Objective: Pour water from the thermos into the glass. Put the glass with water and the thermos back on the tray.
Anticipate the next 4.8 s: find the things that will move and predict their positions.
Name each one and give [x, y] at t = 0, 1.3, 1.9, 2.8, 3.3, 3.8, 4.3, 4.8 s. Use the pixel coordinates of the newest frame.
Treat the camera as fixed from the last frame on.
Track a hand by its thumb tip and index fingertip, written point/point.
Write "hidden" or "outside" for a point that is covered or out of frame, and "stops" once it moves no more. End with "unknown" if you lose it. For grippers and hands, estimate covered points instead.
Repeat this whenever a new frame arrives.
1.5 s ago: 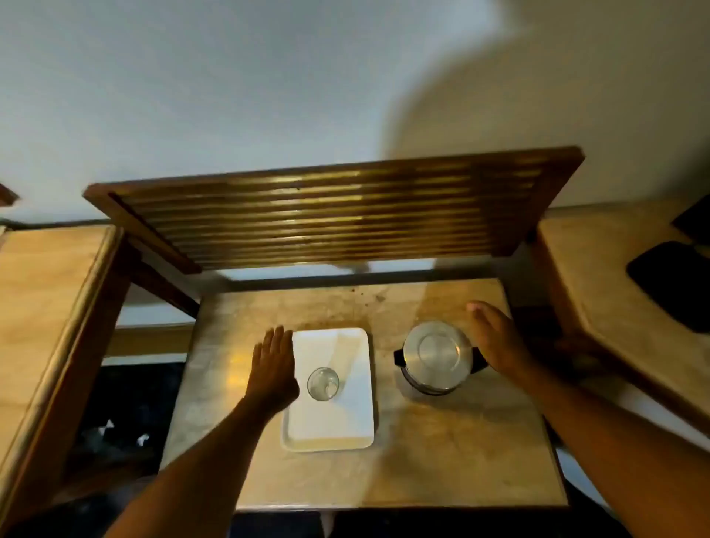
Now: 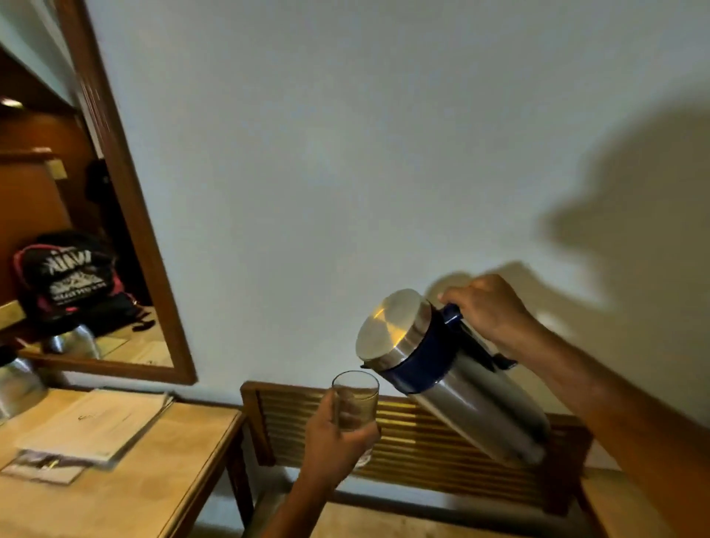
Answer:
clear drinking glass: [355, 413] [399, 380] [401, 376] [377, 368] [379, 418] [376, 510] outside outside
steel thermos with blue band: [455, 377] [480, 282] [472, 265] [473, 302] [467, 427] outside outside outside
left hand: [379, 435]/[362, 409] [432, 400]/[406, 367] [433, 397]/[408, 360] [406, 383]/[387, 349] [403, 450]/[397, 400] outside/[376, 499] outside outside
right hand: [441, 297]/[462, 317] [417, 232]/[439, 230] [408, 217]/[428, 217] [436, 228]/[465, 239] [493, 380]/[496, 387] outside outside outside

